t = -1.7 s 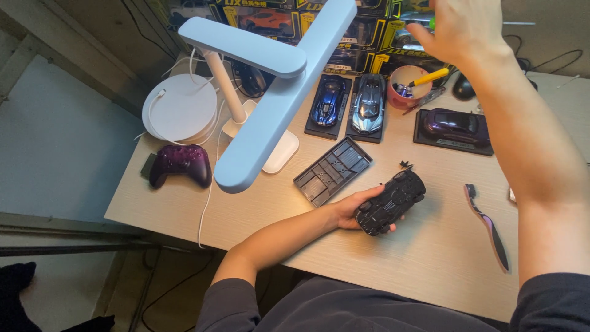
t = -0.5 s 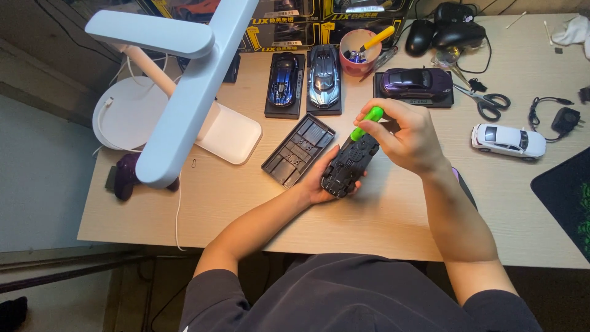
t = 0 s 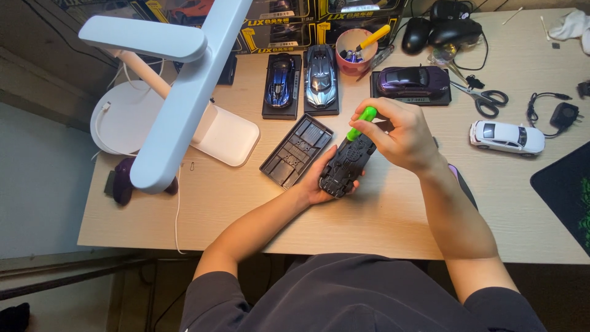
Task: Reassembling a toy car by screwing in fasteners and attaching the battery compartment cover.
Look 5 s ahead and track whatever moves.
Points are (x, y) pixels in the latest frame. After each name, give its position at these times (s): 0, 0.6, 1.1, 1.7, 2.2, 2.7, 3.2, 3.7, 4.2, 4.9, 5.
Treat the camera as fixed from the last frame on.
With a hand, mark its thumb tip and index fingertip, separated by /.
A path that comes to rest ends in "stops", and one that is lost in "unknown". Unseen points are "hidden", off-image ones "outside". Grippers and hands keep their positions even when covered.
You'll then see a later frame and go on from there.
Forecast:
green-handled screwdriver: (360, 124) (370, 137) (375, 141) (369, 139) (367, 142) stops
left hand: (335, 143)/(360, 159) (343, 147)/(363, 161) (342, 149)/(363, 163) (342, 147)/(361, 162) (346, 147)/(363, 163) stops
right hand: (353, 121)/(355, 114) (375, 127)/(386, 125) (370, 130)/(397, 131) (377, 132)/(389, 126) (368, 137)/(377, 126) (377, 135)/(375, 131) (379, 136)/(391, 134) (374, 133)/(387, 131) (366, 139)/(393, 134) (370, 142)/(382, 137) (376, 141)/(382, 137)

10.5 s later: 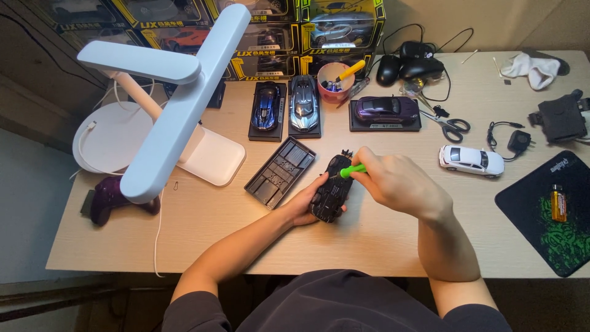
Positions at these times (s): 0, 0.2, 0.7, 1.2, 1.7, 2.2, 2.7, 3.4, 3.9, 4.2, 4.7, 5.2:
black toy car: (332, 189) (332, 189) (332, 189) (331, 187) (322, 181) (342, 199) (349, 201) (337, 206) (352, 119) (347, 121) stops
green-handled screwdriver: (350, 171) (350, 172) (350, 176) (344, 179) (394, 143) (389, 168) (367, 180) (373, 178) stops
black rectangular plastic display base: (280, 172) (280, 172) (280, 172) (280, 172) (280, 172) (280, 172) (280, 172) (289, 154) (320, 129) (322, 133) stops
left hand: (328, 170)/(348, 188) (328, 171)/(347, 188) (329, 170)/(347, 190) (325, 168)/(345, 189) (305, 164)/(339, 174) (349, 216)/(347, 179) (345, 220)/(349, 189) (300, 175)/(280, 145) (310, 122)/(306, 101) (318, 126)/(301, 95) stops
right hand: (355, 175)/(363, 169) (353, 176)/(362, 166) (353, 175)/(369, 168) (349, 173)/(376, 176) (419, 151)/(418, 137) (409, 171)/(406, 159) (382, 188)/(379, 180) (345, 219)/(332, 190) (353, 120)/(356, 88) (346, 122)/(354, 87) stops

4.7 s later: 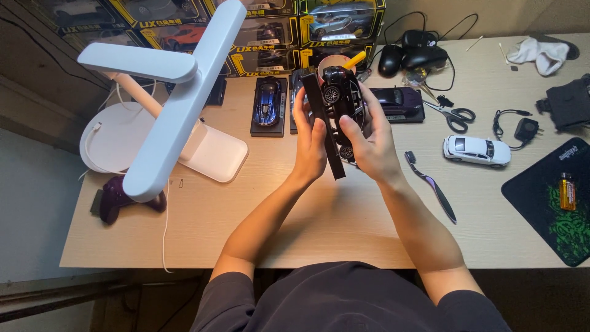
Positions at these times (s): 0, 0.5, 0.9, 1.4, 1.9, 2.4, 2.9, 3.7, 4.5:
black rectangular plastic display base: (323, 125) (324, 126) (324, 125) (325, 128) (323, 131) (323, 117) (335, 118) (303, 151) (310, 154)
small black screw fastener: hidden hidden hidden hidden hidden hidden hidden (352, 147) (355, 134)
left hand: (317, 122)/(300, 88) (319, 121)/(300, 90) (319, 121)/(300, 89) (325, 120)/(307, 87) (334, 132)/(315, 87) (349, 132)/(294, 90) (332, 111)/(313, 87) (309, 153)/(315, 151) (311, 148)/(318, 146)
right hand: (345, 115)/(357, 78) (344, 115)/(357, 79) (345, 115)/(358, 79) (348, 116)/(360, 78) (343, 122)/(359, 78) (326, 162)/(353, 80) (337, 137)/(350, 79) (353, 142)/(356, 131) (359, 135)/(358, 132)

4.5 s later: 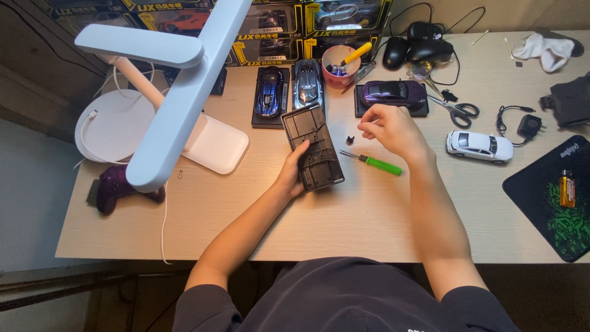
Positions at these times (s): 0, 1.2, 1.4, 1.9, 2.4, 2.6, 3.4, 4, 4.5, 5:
left hand: (314, 141)/(320, 140) (303, 133)/(325, 141) stops
right hand: (363, 129)/(362, 127) (308, 158)/(311, 158) (310, 158)/(314, 158) (313, 157)/(319, 160) (311, 158)/(318, 163) (315, 156)/(321, 163) (312, 159)/(315, 159) (314, 160)/(317, 159) stops

